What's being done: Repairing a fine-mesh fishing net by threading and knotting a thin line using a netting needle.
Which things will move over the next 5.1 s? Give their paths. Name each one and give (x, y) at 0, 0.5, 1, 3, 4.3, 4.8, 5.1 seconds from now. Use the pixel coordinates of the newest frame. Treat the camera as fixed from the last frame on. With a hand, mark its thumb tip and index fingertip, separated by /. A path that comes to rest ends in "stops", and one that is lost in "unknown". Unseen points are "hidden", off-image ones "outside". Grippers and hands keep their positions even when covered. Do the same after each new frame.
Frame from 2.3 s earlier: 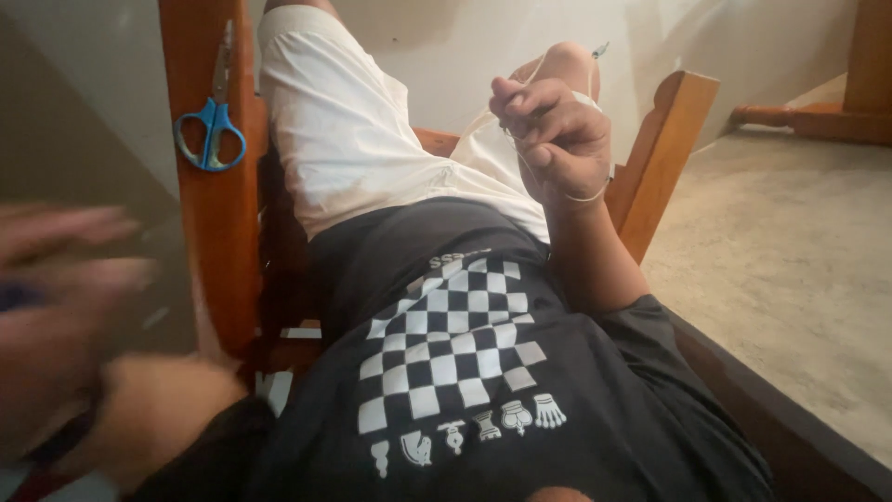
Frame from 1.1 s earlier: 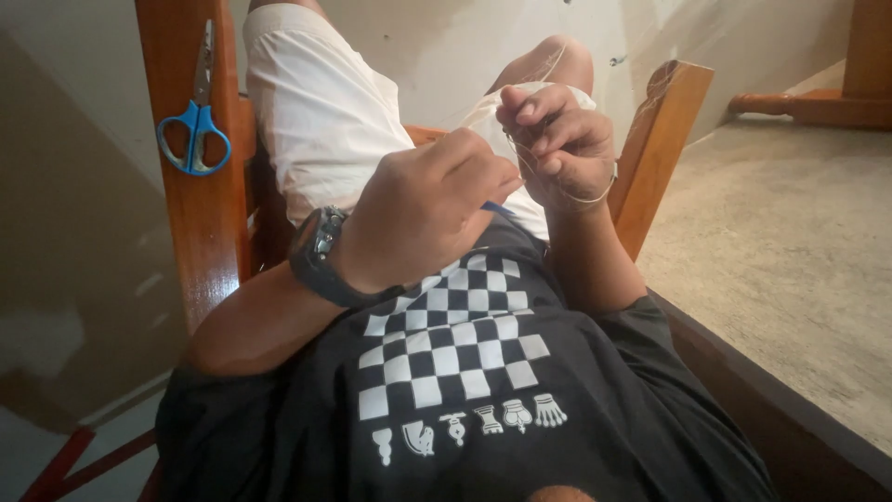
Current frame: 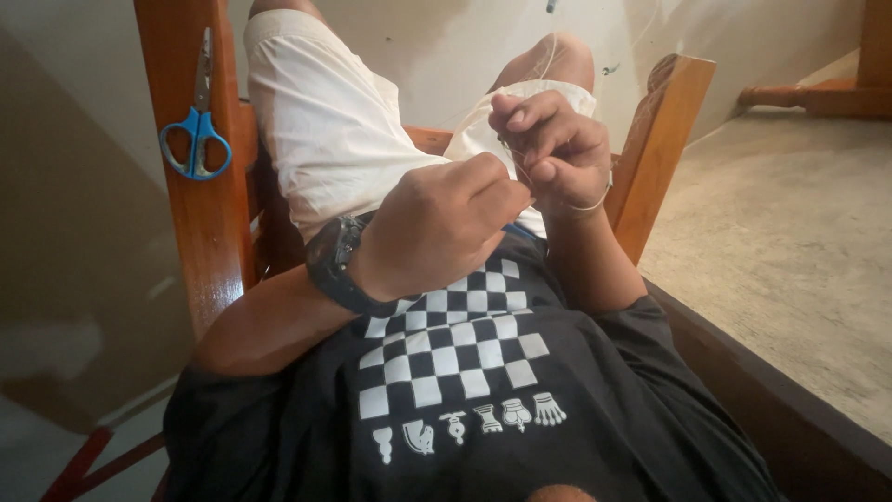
blue netting needle: (511, 229) (492, 211) hidden hidden hidden hidden (743, 218)
fine-mesh fishing net with weighted line: (520, 162) (527, 168) (547, 172) (534, 187) (539, 187) (581, 132) (577, 154)
left hand: (502, 195)/(505, 211) (523, 202)/(518, 201) (510, 213)/(538, 174) unknown
right hand: (536, 164)/(531, 165) (567, 135)/(546, 152) (584, 148)/(554, 161) (579, 165)/(554, 181) (571, 192)/(555, 171) (576, 199)/(559, 173) (682, 201)/(718, 131)

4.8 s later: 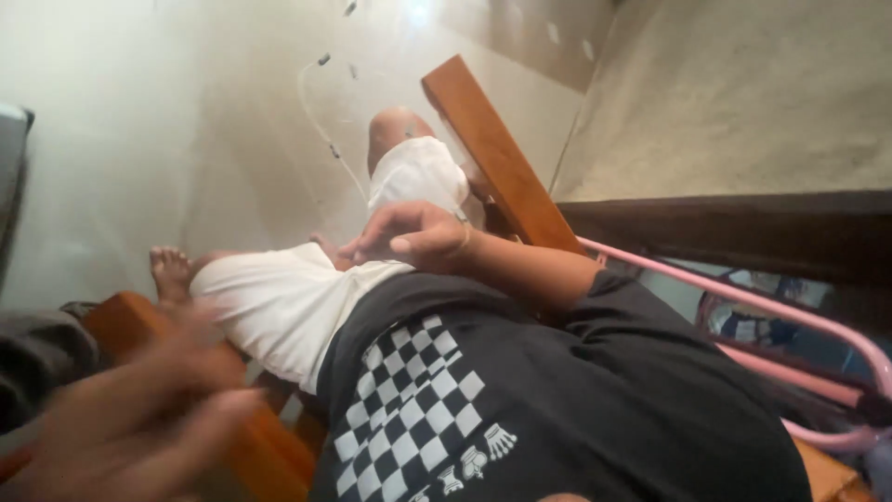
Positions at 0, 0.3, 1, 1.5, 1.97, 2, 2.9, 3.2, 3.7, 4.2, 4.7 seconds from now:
blue netting needle: hidden (425, 224) (360, 270) (399, 300) (394, 337) (393, 339) (371, 374) (367, 375) (365, 380) (348, 362) (371, 348)
fine-mesh fishing net with weighted line: (360, 209) (371, 224) (398, 257) (409, 258) (425, 283) (425, 283) (411, 293) (412, 293) (415, 292) (425, 278) (439, 271)
left hand: (239, 392)/(270, 344) (451, 237)/(483, 128) (392, 272)/(344, 253) (379, 273)/(382, 257) (412, 307)/(412, 308) (411, 310)/(411, 311) (401, 338)/(399, 336) (400, 341)/(398, 339) (398, 342)/(393, 341) (378, 344)/(377, 340) (387, 343)/(388, 332)
right hand: (401, 252)/(370, 246) (472, 198)/(452, 132) (426, 236)/(387, 239) (438, 233)/(401, 230) (444, 249)/(437, 262) (445, 253)/(439, 262) (466, 281)/(454, 295) (468, 287)/(456, 298) (469, 286)/(459, 294) (446, 280)/(439, 283) (455, 289)/(448, 283)

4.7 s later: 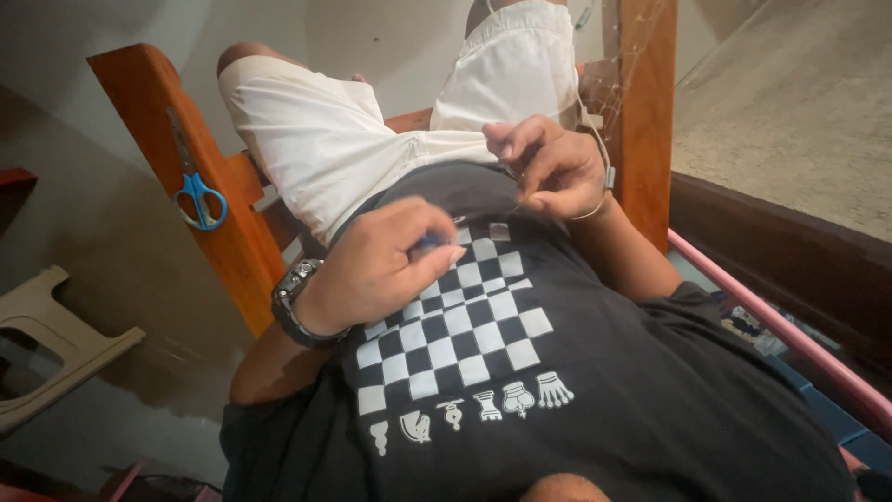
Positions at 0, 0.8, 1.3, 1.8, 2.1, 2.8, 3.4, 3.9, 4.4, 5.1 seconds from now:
blue netting needle: (429, 243) (507, 171) (518, 181) (522, 177) (541, 183) (588, 325) (269, 451) (288, 435) (417, 277) (417, 245)
fine-mesh fishing net with weighted line: (517, 181) (537, 184) (543, 193) (602, 132) (608, 134) (485, 144) (480, 139) (469, 140) (467, 150) (468, 151)
left hand: (448, 244)/(453, 232) (481, 165)/(488, 167) (497, 170)/(487, 181) (532, 170)/(544, 165) (514, 167)/(584, 167) (561, 309)/(572, 325) (267, 393)/(283, 432) (319, 402)/(349, 378) (426, 232)/(443, 192) (417, 197)/(438, 165)
right hand: (530, 207)/(521, 198) (551, 206)/(537, 202) (547, 201)/(541, 200) (549, 197)/(531, 189) (545, 192)/(529, 183) (499, 160)/(496, 162) (493, 157)/(490, 158) (485, 157)/(483, 158) (484, 166)/(481, 168) (486, 171)/(484, 172)

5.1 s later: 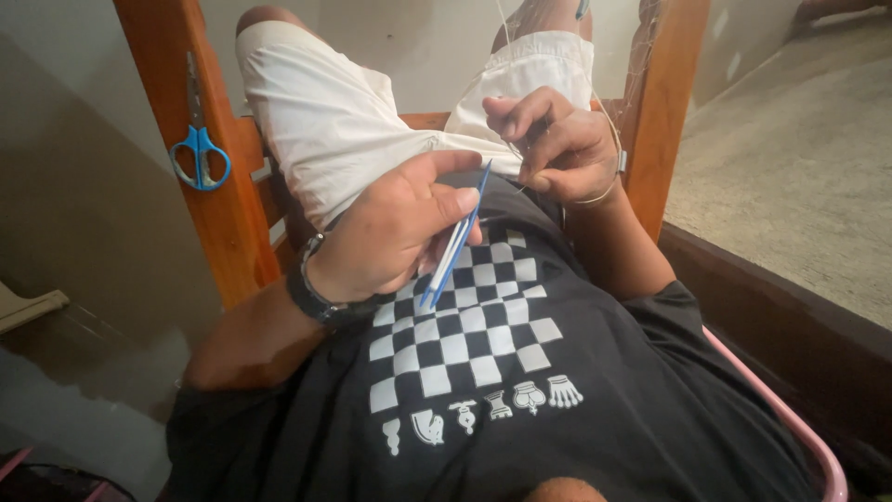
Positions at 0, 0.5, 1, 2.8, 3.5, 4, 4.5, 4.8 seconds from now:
blue netting needle: (456, 240) (443, 272) (452, 264) (94, 291) (334, 249) (483, 223) (475, 240) (488, 254)
left hand: (472, 192)/(484, 166) (459, 221)/(480, 163) (474, 213)/(489, 176) outside unknown

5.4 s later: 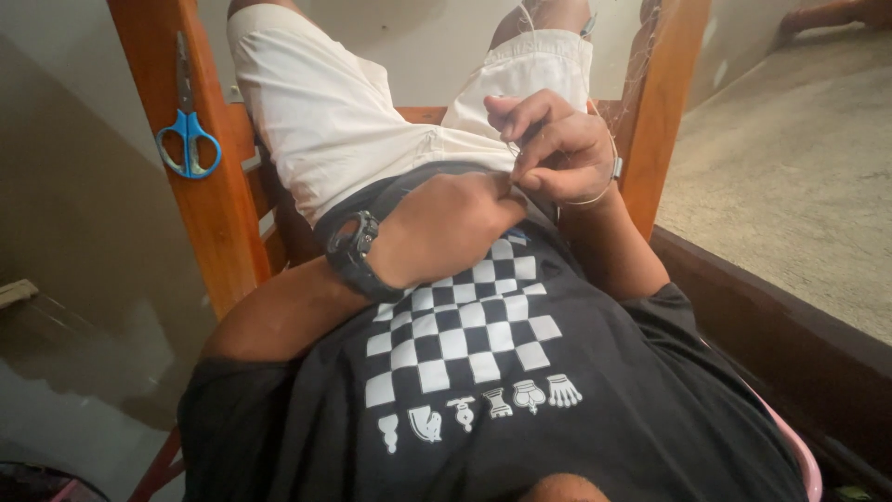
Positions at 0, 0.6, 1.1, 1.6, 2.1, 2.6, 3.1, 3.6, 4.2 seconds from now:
blue netting needle: (511, 236) (495, 274) (481, 294) (471, 299) (449, 216) (504, 180) (538, 180) (565, 215) (559, 190)
fine-mesh fishing net with weighted line: (514, 159) (525, 166) (527, 169) (524, 170) (522, 172) (523, 185) (536, 200) (619, 155) (625, 148)
left hand: (504, 215)/(506, 220) (493, 260)/(493, 266) (513, 281)/(501, 282) (518, 283)/(511, 285) (445, 224)/(462, 204) (494, 173)/(488, 170) (505, 131)/(511, 152) (534, 209)/(577, 179) (594, 269)/(601, 261)
right hand: (523, 178)/(519, 175) (551, 181)/(540, 182) (564, 185)/(541, 187) (564, 193)/(537, 185) (545, 194)/(535, 194) (538, 210)/(525, 203) (544, 218)/(533, 208) (548, 216)/(533, 213) (554, 198)/(539, 198)

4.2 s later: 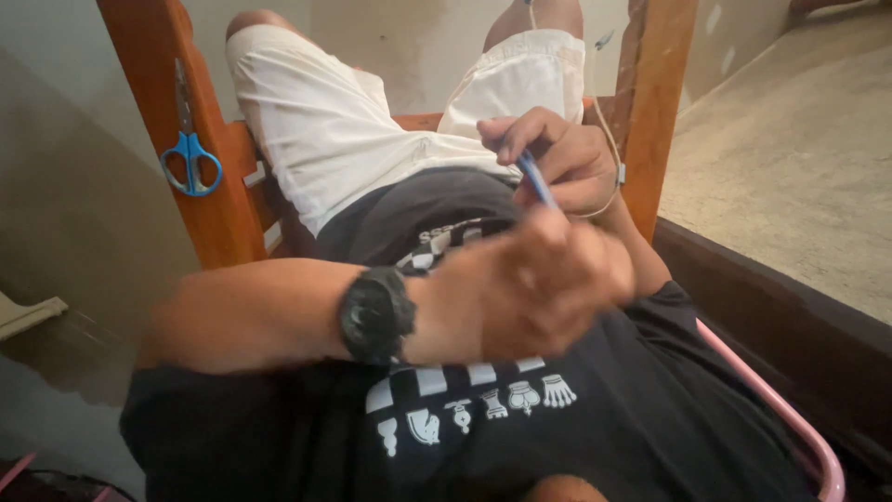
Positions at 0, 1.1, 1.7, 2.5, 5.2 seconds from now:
blue netting needle: (539, 188) (487, 248) (489, 235) (481, 201) (81, 282)
fine-mesh fishing net with weighted line: (608, 142) (519, 173) (518, 173) (521, 171) (513, 156)
left hand: (577, 267)/(585, 259) (505, 232)/(508, 181) (502, 227)/(500, 180) (496, 196)/(470, 101) (77, 270)/(157, 231)
right hand: (540, 197)/(524, 197) (546, 198)/(537, 194) (546, 199)/(536, 195) (547, 198)/(538, 193) (529, 174)/(521, 173)

